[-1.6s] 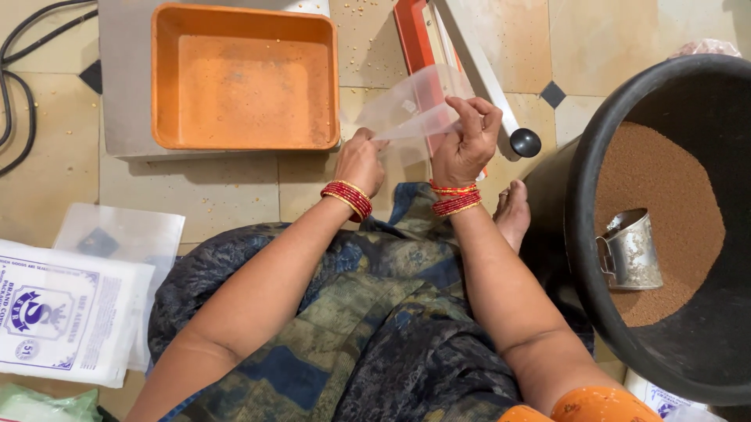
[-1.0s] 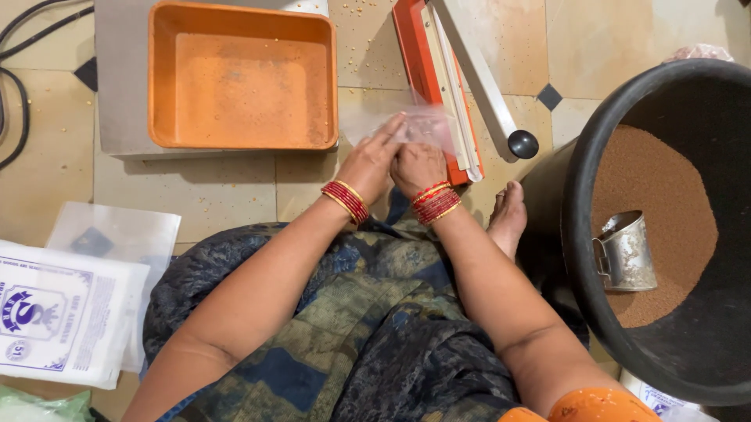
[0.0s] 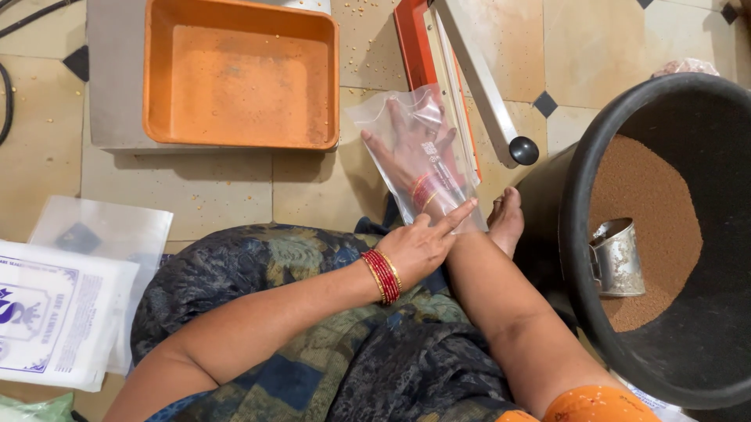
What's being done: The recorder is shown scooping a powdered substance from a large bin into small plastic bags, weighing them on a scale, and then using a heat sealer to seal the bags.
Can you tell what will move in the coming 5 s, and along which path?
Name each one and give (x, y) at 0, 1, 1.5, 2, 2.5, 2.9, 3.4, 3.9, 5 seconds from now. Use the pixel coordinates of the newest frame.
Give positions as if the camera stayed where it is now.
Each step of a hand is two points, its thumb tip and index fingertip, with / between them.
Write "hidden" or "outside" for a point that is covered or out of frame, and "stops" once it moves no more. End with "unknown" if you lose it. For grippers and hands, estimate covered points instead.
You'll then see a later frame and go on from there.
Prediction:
clear plastic bag: (415, 152) (412, 157) (411, 164) (417, 183) (422, 184) (432, 171) (430, 169) (433, 165) (439, 172)
steel mug: (617, 258) (617, 258) (617, 258) (617, 258) (594, 234) (606, 208) (588, 265) (624, 214) (624, 218)
left hand: (434, 246)/(442, 237) (436, 245)/(434, 239) (427, 227)/(430, 212) (390, 206)/(420, 168) (391, 206)/(424, 166) (393, 201)/(430, 168) (391, 202)/(430, 167) (391, 197)/(432, 161) (406, 190)/(438, 144)
right hand: (363, 137)/(394, 101) (360, 141)/(375, 111) (387, 187)/(372, 162) (553, 220)/(547, 200) (534, 228)/(547, 234) (589, 204)/(600, 197) (574, 246)/(570, 242) (594, 199)/(604, 195) (742, 241)/(724, 242)

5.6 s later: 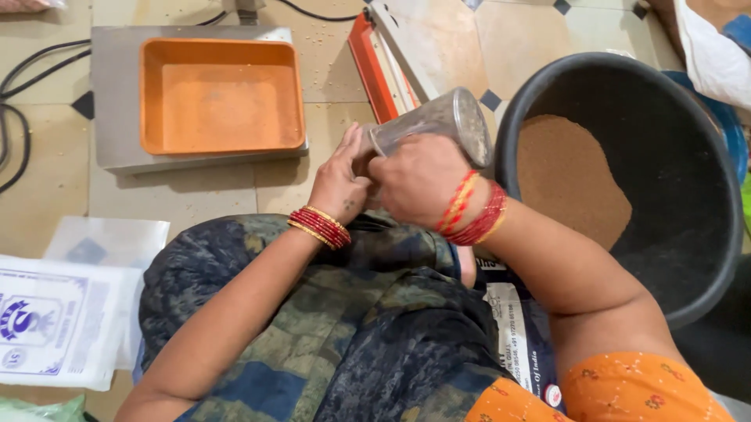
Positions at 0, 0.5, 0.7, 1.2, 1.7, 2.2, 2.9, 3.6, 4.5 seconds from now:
clear plastic bag: (368, 158) (341, 94) (318, 58) (290, 71) (294, 65) (291, 64) (306, 56) (308, 78) (303, 70)
steel mug: (434, 129) (612, 156) (563, 218) (573, 174) (544, 59) outside (553, 200) (619, 115) (381, 55)
left hand: (362, 180)/(359, 123) (318, 46)/outside outside (294, 96)/(256, 33) (314, 95)/(269, 32) (327, 90)/(276, 28) (278, 50)/(224, 13) (261, 64)/(265, 56) (253, 56)/(268, 52)
right hand: (381, 191)/(396, 181) (628, 162)/(633, 159) (568, 209)/(574, 211) (617, 173)/(620, 180) (634, 63)/(630, 75) (340, 67)/(345, 61) (561, 195)/(561, 190) (690, 130)/(682, 146) (438, 40)/(439, 45)

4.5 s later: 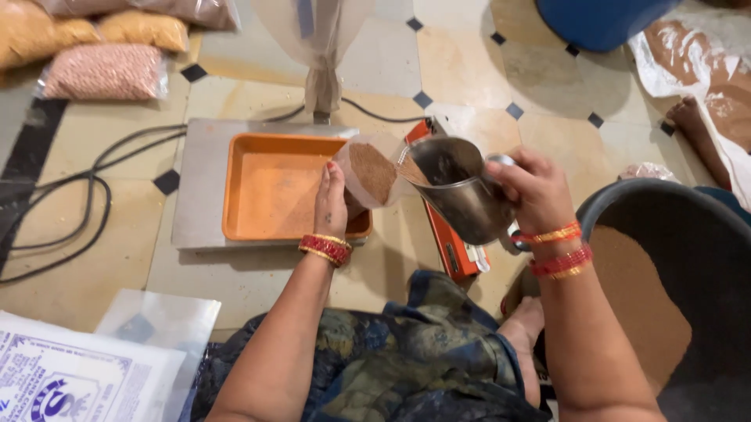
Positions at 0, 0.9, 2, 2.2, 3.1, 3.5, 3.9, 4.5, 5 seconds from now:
clear plastic bag: (367, 176) (366, 183) (369, 177) (373, 177) (377, 184) (384, 189) (383, 187) (377, 186) (364, 181)
steel mug: (455, 188) (613, 228) (633, 333) (638, 336) (649, 349) stops
left hand: (329, 165)/(337, 157) (324, 168)/(330, 166) (320, 160)/(321, 156) (317, 156)/(331, 155) (310, 164)/(322, 166) (333, 172)/(319, 156) (416, 227)/(400, 192) (405, 220)/(388, 217) (391, 165)/(366, 179)
right hand: (497, 169)/(496, 171) (640, 229)/(644, 236) (569, 297)/(562, 296) (567, 276)/(558, 281) (405, 158)/(403, 153) (401, 287)/(395, 286) (390, 300)/(391, 290) (394, 286)/(391, 277) (394, 284)/(392, 278)

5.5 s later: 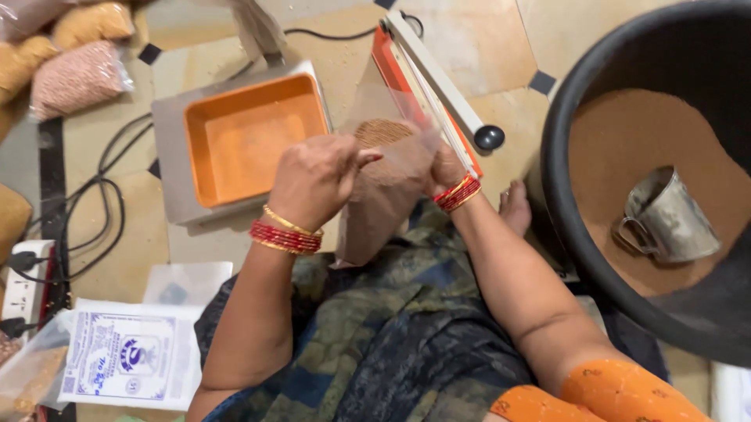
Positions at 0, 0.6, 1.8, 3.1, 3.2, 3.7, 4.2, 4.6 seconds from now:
clear plastic bag: (381, 170) (389, 180) (371, 183) (395, 148) stops
orange heat sealer with white lever: (432, 94) (432, 94) (432, 94) (432, 94) (432, 94) (432, 94) (432, 94) (414, 105)
left hand: (377, 155)/(344, 164) (361, 180)/(357, 177) (337, 154)/(342, 161) (386, 211)/(388, 193) stops
right hand: (415, 118)/(388, 125) (425, 155)/(424, 159) (376, 179)/(391, 163) (442, 120)/(454, 124) (443, 119)/(458, 122) (443, 121)/(450, 124) (535, 94)/(512, 117) (473, 122)/(479, 131)

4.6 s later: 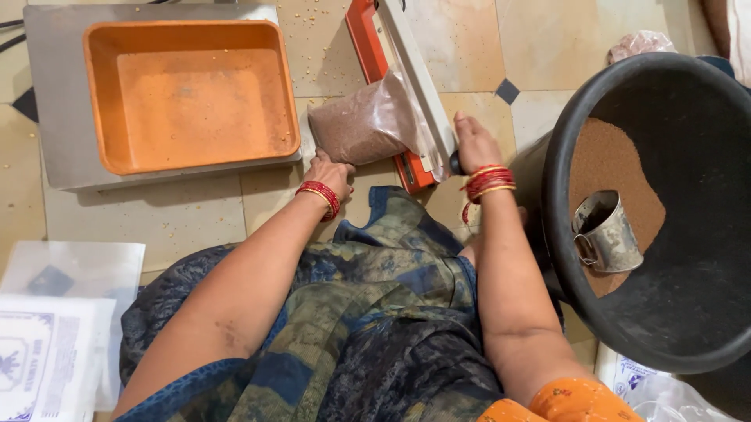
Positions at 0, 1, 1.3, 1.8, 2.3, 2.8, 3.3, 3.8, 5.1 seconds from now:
clear plastic bag: (366, 123) (367, 132) (367, 132) (367, 132) (373, 138) (369, 131) (354, 116) outside hidden
left hand: (351, 195)/(353, 169) (400, 226)/(397, 192) (408, 264)/(409, 234) (392, 231)/(386, 209) (395, 227)/(389, 206) (371, 195)/(361, 176) (352, 167)/(347, 159) (337, 133)/(338, 130) (122, 298)/(113, 297)
right hand: (460, 114)/(458, 123) (458, 117)/(455, 131) (458, 115)/(456, 130) (493, 114)/(480, 114) (420, 141)/(433, 126) (402, 134)/(393, 151) (387, 128)/(376, 149) outside (336, 192)/(337, 187)

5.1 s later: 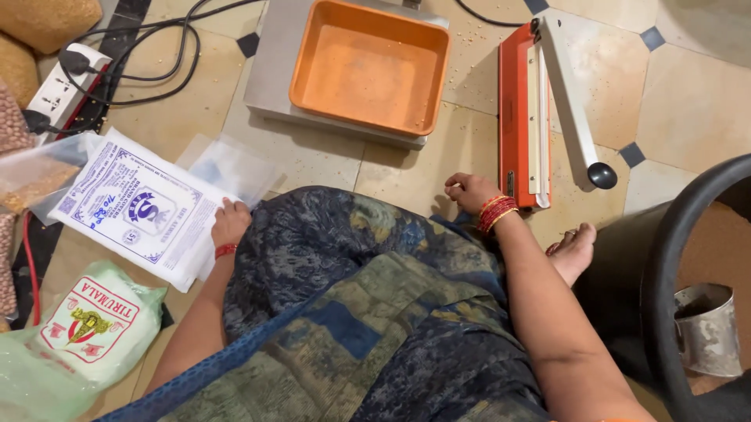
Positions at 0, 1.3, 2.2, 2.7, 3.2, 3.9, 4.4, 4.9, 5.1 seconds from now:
clear plastic bag: (232, 176) (455, 165) (474, 130) (474, 131) (453, 179) (467, 174) (472, 156) (488, 153) (467, 148)
left hand: (242, 208)/(235, 204) (437, 128)/(422, 132) (473, 167)/(458, 155) (474, 170)/(461, 162) (486, 215)/(488, 215) (497, 233)/(493, 231) (447, 171)/(452, 162) (451, 160)/(465, 147) (460, 183)/(500, 159)
right hand: (447, 189)/(447, 187) (501, 144)/(506, 142) (485, 149)/(482, 153) (482, 160)/(481, 161) (465, 169)/(468, 165) (498, 144)/(515, 144) (527, 148)/(525, 138) (467, 167)/(466, 157) (458, 155)/(463, 130)

